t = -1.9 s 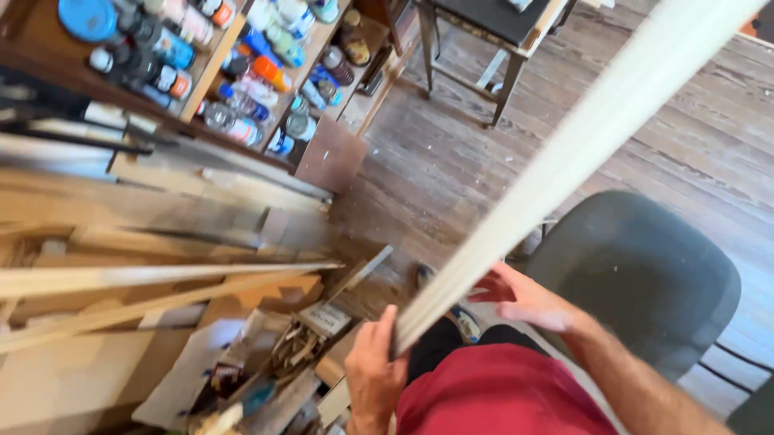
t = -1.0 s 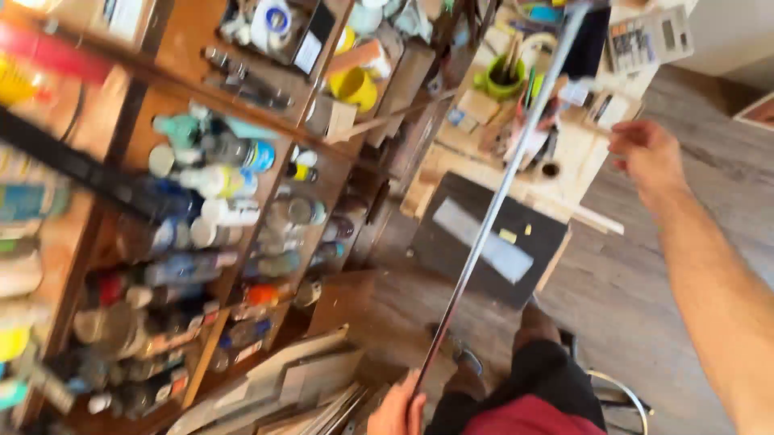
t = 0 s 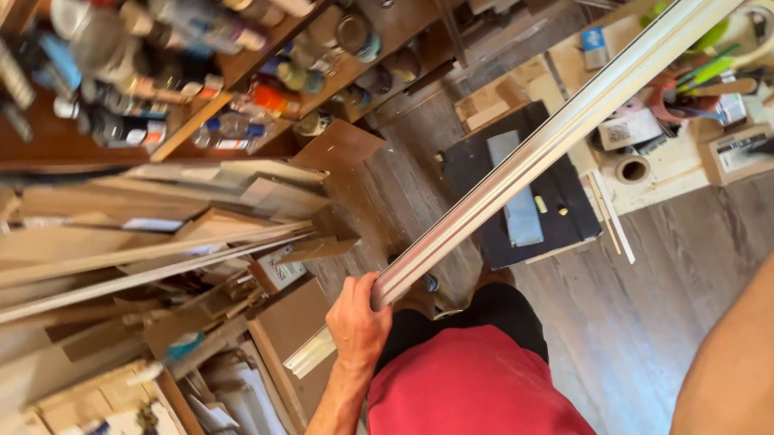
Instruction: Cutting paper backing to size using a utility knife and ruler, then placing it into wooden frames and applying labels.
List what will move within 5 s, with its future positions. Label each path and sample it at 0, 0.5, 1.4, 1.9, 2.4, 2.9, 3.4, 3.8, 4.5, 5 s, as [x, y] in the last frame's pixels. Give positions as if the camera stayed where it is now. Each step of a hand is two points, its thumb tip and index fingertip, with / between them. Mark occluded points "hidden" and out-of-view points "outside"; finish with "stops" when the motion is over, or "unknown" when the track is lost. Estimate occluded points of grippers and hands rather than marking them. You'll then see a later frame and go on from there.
long aluminium ruler: [532, 157] [259, 207] outside outside outside outside outside outside outside outside
dark navy cloth: [541, 180] [234, 340] outside outside [42, 428] outside outside outside outside outside
left hand: [372, 301]/[374, 275] [272, 356]/[259, 353] outside outside outside outside outside outside outside outside

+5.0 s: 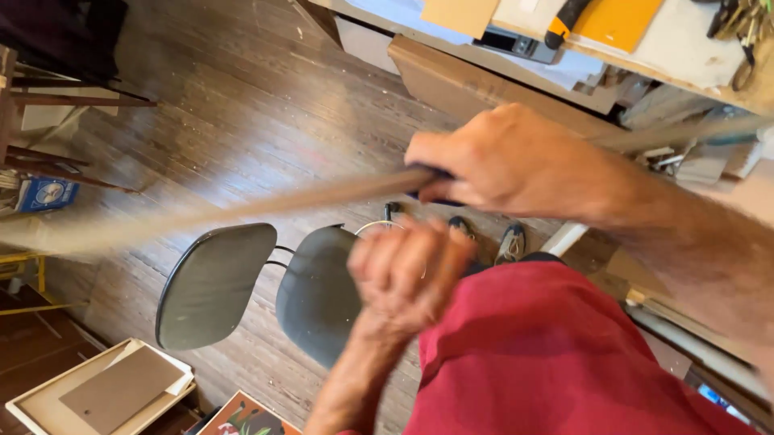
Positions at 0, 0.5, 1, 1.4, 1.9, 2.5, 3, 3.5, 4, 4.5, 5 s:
long aluminium ruler: [405, 181] [589, 170] [490, 133] [574, 132] [578, 131] [573, 137] [587, 144] [588, 165] [500, 218] [418, 119] [499, 139]
dark navy cloth: [427, 179] [482, 173] [528, 167] [560, 164] [513, 204] [505, 219] [505, 224] [617, 125] outside [653, 83] [639, 90]
left hand: [474, 239]/[450, 227] [424, 282]/[389, 275] [383, 298]/[352, 308] [464, 274]/[432, 273] [469, 281]/[438, 282] [462, 289]/[439, 294] [464, 300]/[439, 306] [448, 320]/[423, 327] [390, 362]/[371, 375] [374, 323]/[359, 343] [401, 319]/[380, 337]
right hand: [426, 200]/[427, 175] [502, 228]/[541, 193] unknown

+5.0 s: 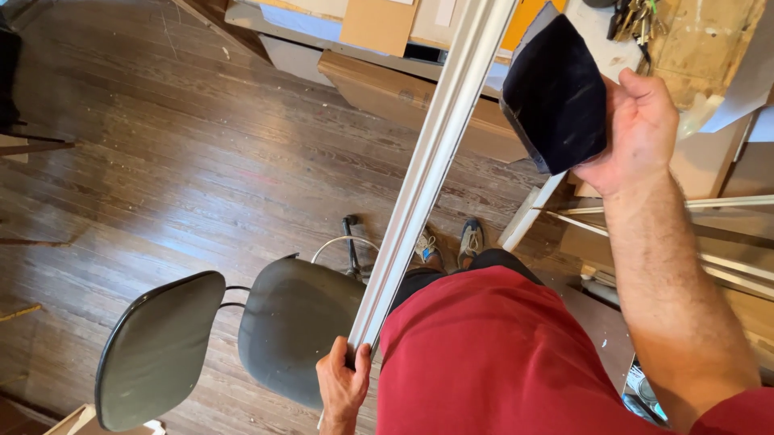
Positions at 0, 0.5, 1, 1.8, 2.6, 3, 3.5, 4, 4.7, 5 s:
long aluminium ruler: [438, 145] [488, 132] [498, 132] [479, 129] [335, 143] [293, 132] [158, 171] [156, 117] outside outside
dark navy cloth: [556, 94] [526, 125] [531, 141] [502, 150] [446, 188] [467, 252] [599, 290] [579, 258] [621, 41] [594, 57]
left hand: [366, 344]/[348, 366] [377, 334]/[357, 357] [380, 336]/[359, 357] [404, 278]/[387, 303] [318, 146]/[335, 131] [275, 125]/[291, 122] [164, 182]/[171, 182] [178, 147]/[189, 146] outside outside
right hand: [622, 72]/[585, 78] [545, 79]/[525, 91] [529, 99]/[525, 107] [494, 126]/[502, 149] [395, 196]/[397, 179] [426, 252]/[427, 236] [605, 222]/[533, 252] [579, 161]/[501, 199] outside outside

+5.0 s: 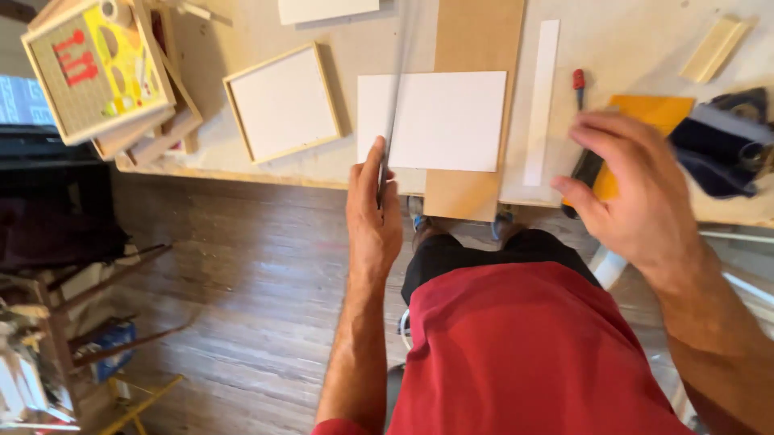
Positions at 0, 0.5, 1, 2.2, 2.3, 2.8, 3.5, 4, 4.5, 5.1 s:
long aluminium ruler: [389, 139] [375, 153] [443, 155] [445, 165] stops
left hand: [384, 198]/[381, 146] [336, 90]/[347, 99] [450, 137]/[445, 79] [452, 144]/[452, 76] [454, 144]/[452, 76] [454, 144]/[451, 77] [455, 144]/[452, 76] [455, 144]/[452, 76] [454, 150]/[457, 84] [451, 172]/[455, 77]
right hand: [556, 179]/[579, 135] [477, 300]/[497, 296] [438, 253]/[431, 276] [435, 249]/[428, 271] [437, 248]/[429, 273] [438, 247]/[429, 271] [437, 248]/[428, 270] [438, 248]/[430, 269] [437, 247]/[428, 271] [511, 206]/[525, 211]

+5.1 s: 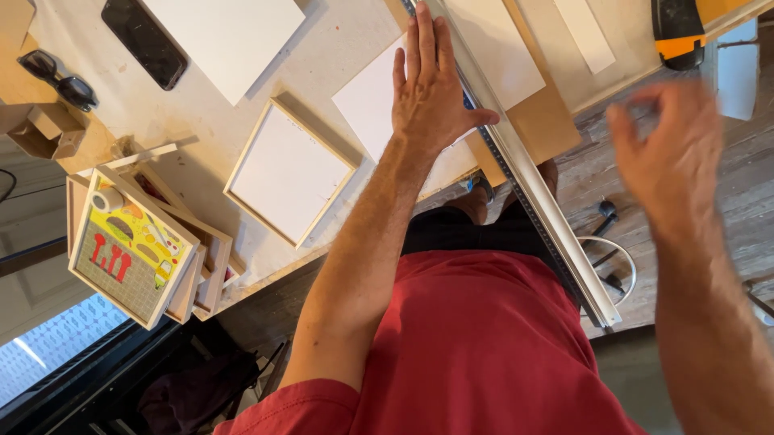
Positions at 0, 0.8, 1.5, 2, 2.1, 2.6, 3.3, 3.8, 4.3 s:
long aluminium ruler: [493, 121] [490, 129] [486, 129] [486, 126] [486, 128] [484, 132] [475, 127] [489, 36] outside
orange and black utility knife: [677, 24] [525, 46] [466, 41] [472, 54] [482, 73] [513, 151] [656, 23] outside outside
white backing sheet: [440, 70] [440, 70] [440, 70] [440, 70] [440, 70] [440, 70] [440, 70] [440, 70] [435, 98]
left hand: [501, 124]/[438, 21] [510, 122]/[444, 22] [507, 124]/[442, 21] [507, 127]/[442, 22] [506, 125]/[442, 23] [504, 122]/[440, 22] [499, 117]/[425, 23] [437, 173]/[381, 126] [425, 169]/[379, 159]
right hand: [609, 113]/[635, 105] [524, 64]/[539, 23] [484, 61]/[470, 21] [491, 81]/[482, 34] [497, 100]/[491, 52] [540, 172]/[533, 131] [669, 21]/outside [577, 205]/[605, 194] [606, 38]/outside

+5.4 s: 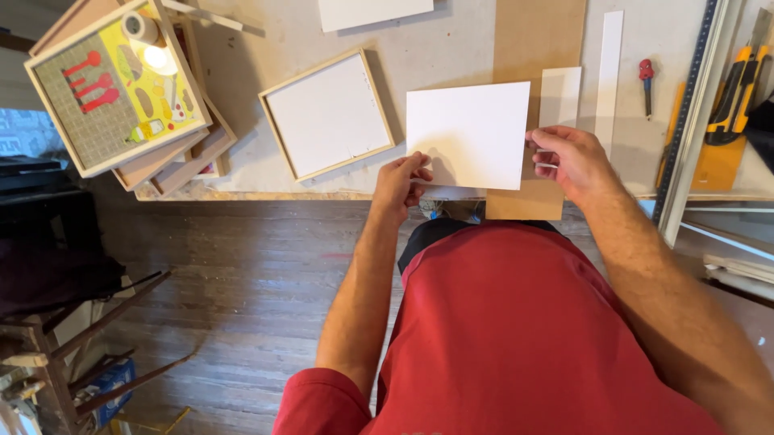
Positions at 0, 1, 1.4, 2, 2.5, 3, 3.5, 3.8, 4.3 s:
white backing sheet: [467, 135] [516, 149] [522, 123] [455, 100] [459, 118] [476, 129] [496, 122] stops
long brown board: [538, 42] [538, 42] [538, 42] [572, 32] [596, 34] outside outside outside outside
short wide white paper offcut: [559, 111] [559, 111] [585, 89] [606, 72] [612, 84] [588, 127] stops
left hand: [418, 153]/[426, 159] [441, 153]/[430, 145] [432, 153]/[433, 134] [433, 166]/[422, 142] [450, 181]/[439, 169] [459, 187]/[447, 178] [462, 163]/[442, 190] [449, 39]/[441, 45] [455, 25]/[442, 44]
right hand: [533, 133]/[533, 135] [599, 150]/[598, 137] [553, 221]/[550, 228] [609, 184]/[612, 179] [589, 211]/[588, 213] [638, 107]/[655, 105] [576, 20]/[573, 35] [584, 41]/[586, 71] outside

